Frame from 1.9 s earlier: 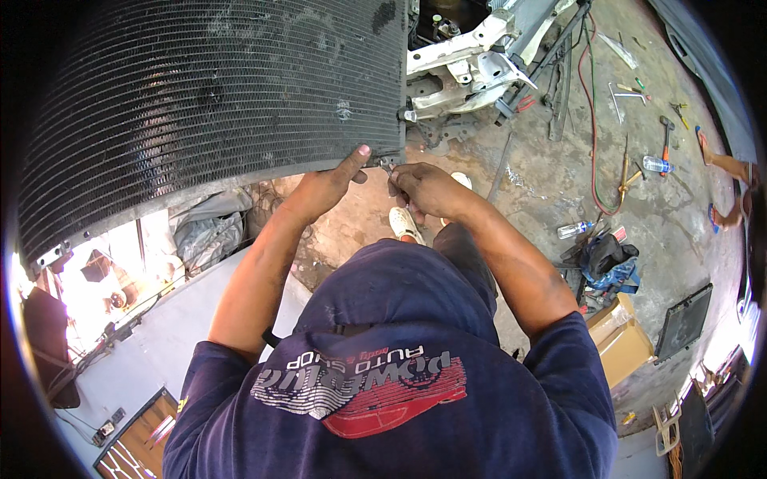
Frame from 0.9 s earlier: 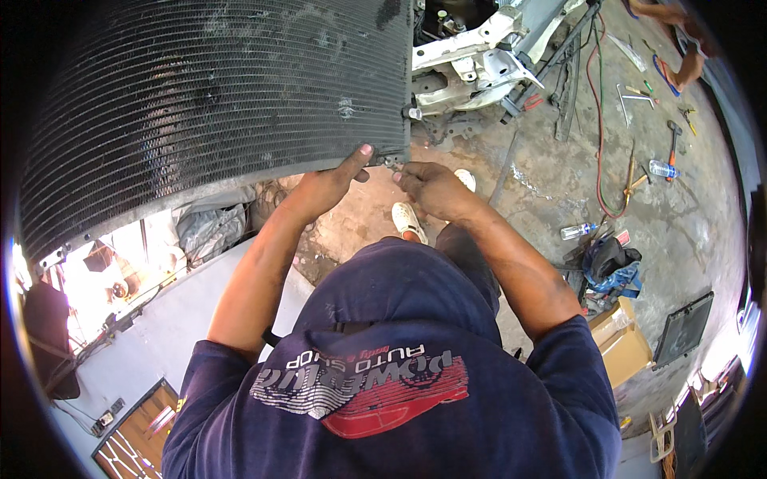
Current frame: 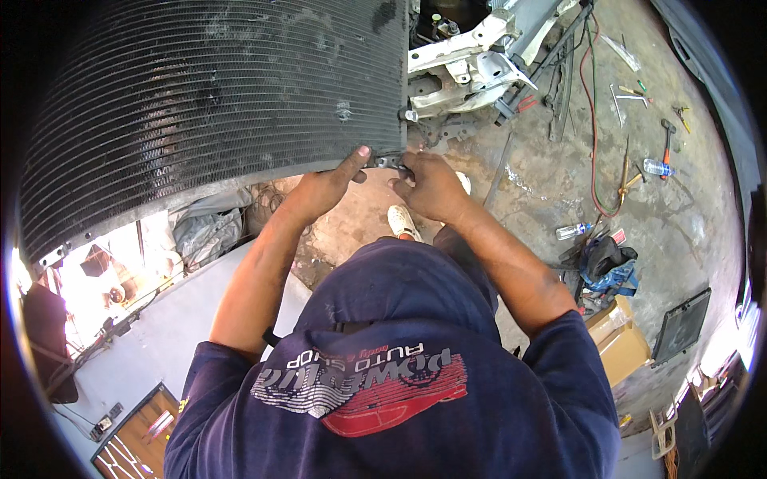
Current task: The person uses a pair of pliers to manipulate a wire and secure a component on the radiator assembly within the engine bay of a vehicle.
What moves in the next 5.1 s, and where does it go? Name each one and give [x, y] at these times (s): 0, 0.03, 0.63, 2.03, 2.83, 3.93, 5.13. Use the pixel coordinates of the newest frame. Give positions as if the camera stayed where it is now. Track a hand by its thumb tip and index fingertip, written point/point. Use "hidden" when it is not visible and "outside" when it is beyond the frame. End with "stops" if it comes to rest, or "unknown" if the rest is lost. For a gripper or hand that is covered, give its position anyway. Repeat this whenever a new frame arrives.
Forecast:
black finned AC condenser: [222, 96] [221, 98] [201, 82] [145, 60] [141, 86] [202, 33] [109, 67]
small silver wrench: [399, 169] [401, 171] hidden [445, 198] [411, 171] [409, 165] [430, 178]
dark metal mounting bracket: [388, 159] [388, 159] [380, 156] [275, 205] [261, 202] [352, 182] [258, 223]
left hand: [367, 146]/[364, 156] [367, 146]/[364, 157] [310, 153]/[303, 130] [180, 182]/[155, 122] [184, 185]/[144, 139] [188, 152]/[166, 112] [126, 145]/[91, 111]
right hand: [395, 180]/[407, 176] [394, 183]/[407, 180] [384, 162]/[386, 166] [438, 215]/[450, 188] [404, 186]/[415, 160] [401, 184]/[406, 157] [423, 197]/[431, 167]

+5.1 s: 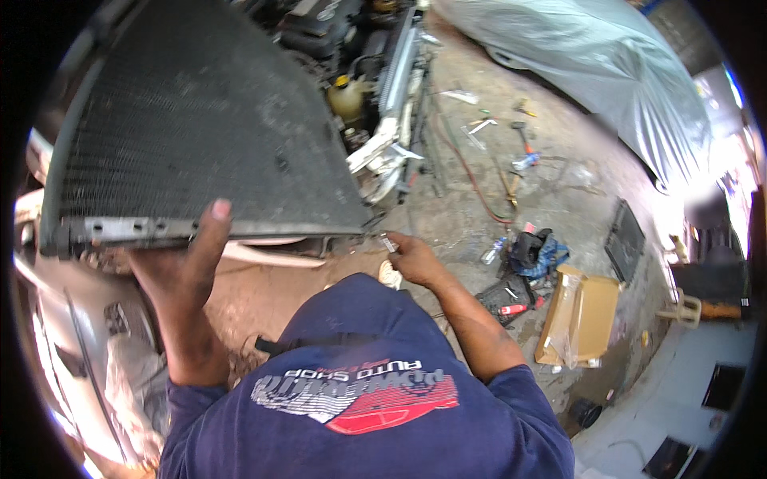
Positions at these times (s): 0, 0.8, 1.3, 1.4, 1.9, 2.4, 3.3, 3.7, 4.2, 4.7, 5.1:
black finned AC condenser: [204, 126] [195, 156] [198, 164] [195, 165] [197, 158] [210, 133] [214, 131] [201, 143] [192, 156] stops
small silver wrench: [388, 243] [389, 252] [381, 234] [387, 232] [401, 246] [389, 230] [392, 227] [403, 231] [401, 229] stops
dark metal mounting bracket: [373, 224] [340, 228] [327, 228] [330, 228] [340, 229] [342, 225] [339, 229] [349, 223] [369, 223] [377, 222] [370, 239]
left hand: [213, 205]/[156, 169] [211, 215]/[167, 176] [218, 221]/[172, 185] [218, 221]/[173, 186] [220, 223]/[174, 181] [228, 221]/[187, 182] [228, 228]/[183, 182] [225, 228]/[184, 196] [205, 204]/[171, 182] [195, 215]/[175, 194] [191, 210]/[161, 193]
right hand: [391, 257]/[384, 236] [376, 238]/[380, 248] [389, 238]/[387, 232] [386, 235]/[385, 229] [390, 240]/[396, 244] [368, 228]/[371, 234] [370, 231]/[371, 233] [399, 226]/[391, 222] [370, 231]/[376, 219] [372, 231]/[377, 218] [369, 235]/[380, 242]

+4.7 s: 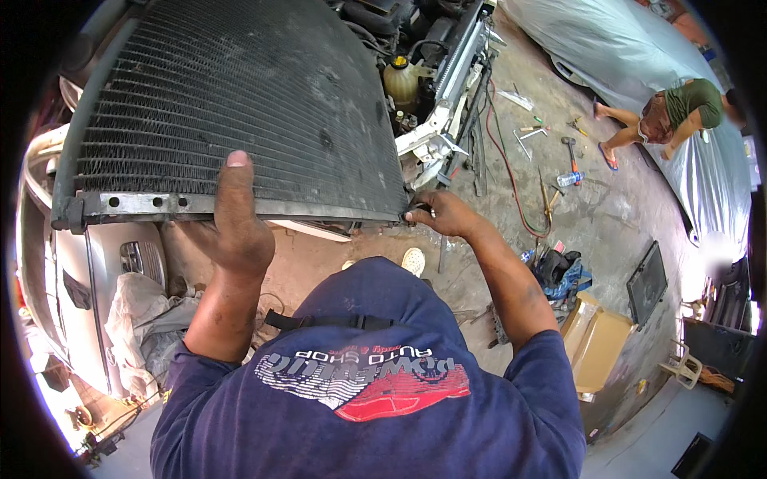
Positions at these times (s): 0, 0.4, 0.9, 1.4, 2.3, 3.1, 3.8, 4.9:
black finned AC condenser: [240, 108] [238, 106] [236, 119] [242, 126] [253, 105] stops
small silver wrench: [437, 221] [436, 219] [458, 233] [483, 250] [505, 243] hidden hidden hidden
dark metal mounting bracket: [415, 212] [404, 228] [402, 265] [450, 229] [479, 223] [491, 161] [472, 110] [445, 86]
left hand: [227, 173]/[207, 148] [222, 167]/[193, 145] [199, 173]/[175, 156] [213, 189]/[198, 166] [357, 301]/[339, 275] [485, 155]/[468, 147] [441, 98]/[433, 93] [440, 88]/[430, 81]
right hand: [407, 220]/[415, 208] [404, 224]/[413, 232] [398, 254]/[405, 272] [449, 238]/[456, 235] [479, 231]/[478, 237] [488, 162]/[486, 177] [475, 114]/[472, 123] [445, 88]/[443, 97]

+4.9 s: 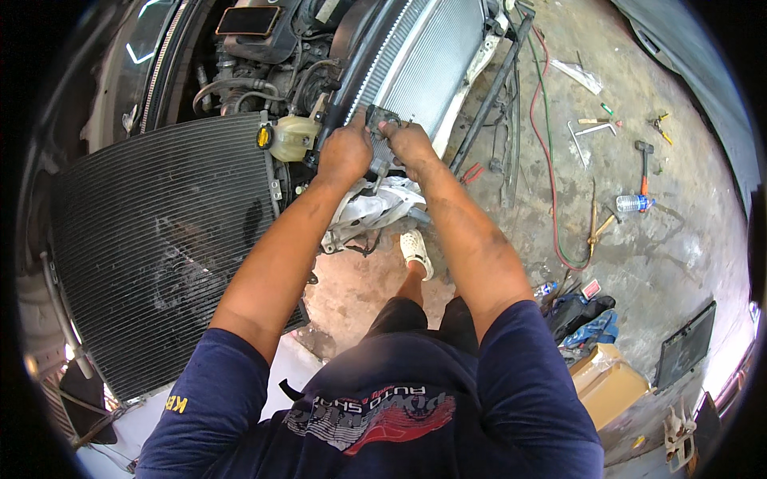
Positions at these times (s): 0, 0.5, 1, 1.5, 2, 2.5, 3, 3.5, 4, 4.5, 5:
small silver wrench: hidden hidden hidden hidden [389, 127] [390, 133] [392, 131] [394, 131] [428, 159] [463, 191] [417, 206]
left hand: [365, 131]/[358, 115] [365, 122]/[358, 123] [366, 123]/[357, 128] [367, 119]/[359, 130] [362, 125]/[355, 129] [362, 127]/[354, 135] [367, 123]/[357, 135] [367, 127]/[358, 133] [367, 129]/[358, 133] [382, 145]/[361, 129] [358, 156]/[370, 176]
right hand: [379, 123]/[381, 137] [374, 122]/[376, 134] [375, 125]/[376, 134] [383, 122]/[383, 142] [373, 125]/[377, 131] [375, 127]/[375, 144] [374, 127]/[380, 145] [379, 127]/[385, 143] [395, 124]/[392, 137] [466, 172]/[460, 186] [416, 193]/[407, 190]

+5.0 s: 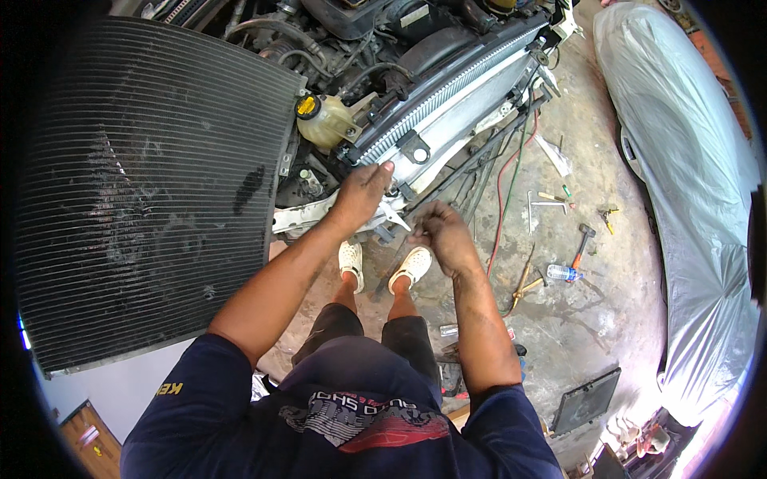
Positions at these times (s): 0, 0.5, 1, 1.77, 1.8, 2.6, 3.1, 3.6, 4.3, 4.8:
left hand: [391, 168]/[387, 188] [406, 155]/[392, 151] stops
right hand: [424, 220]/[415, 213] [437, 147]/[433, 154] [432, 147]/[431, 139] [420, 145]/[425, 144] stops

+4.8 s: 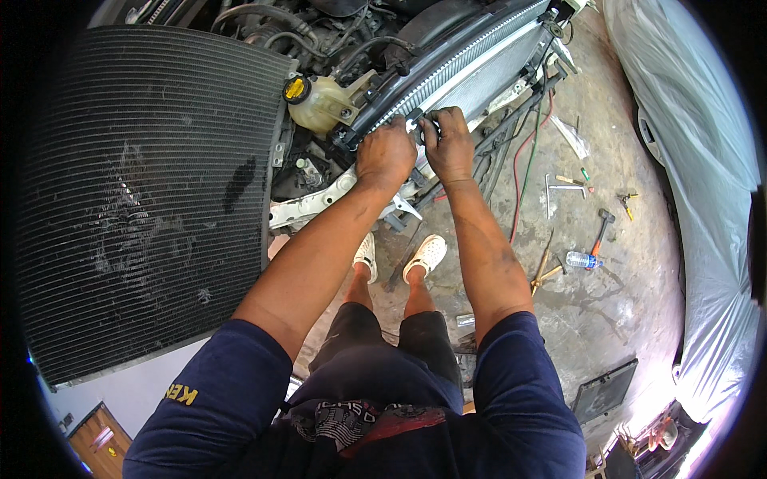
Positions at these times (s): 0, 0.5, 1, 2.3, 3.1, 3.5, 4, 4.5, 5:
left hand: [409, 133]/[397, 132] [408, 134]/[397, 126] [412, 137]/[407, 112] [409, 133]/[397, 119] [410, 133]/[397, 123] [401, 200]/[410, 203] [386, 145]/[378, 132] [401, 145]/[391, 132] [399, 177]/[398, 172]
right hand: [426, 124]/[434, 120] [422, 124]/[428, 120] [425, 125]/[432, 120] [423, 123]/[431, 120] [421, 123]/[433, 117] [413, 214]/[392, 213] [417, 210]/[417, 202] [429, 145]/[430, 137] [416, 141]/[424, 143]

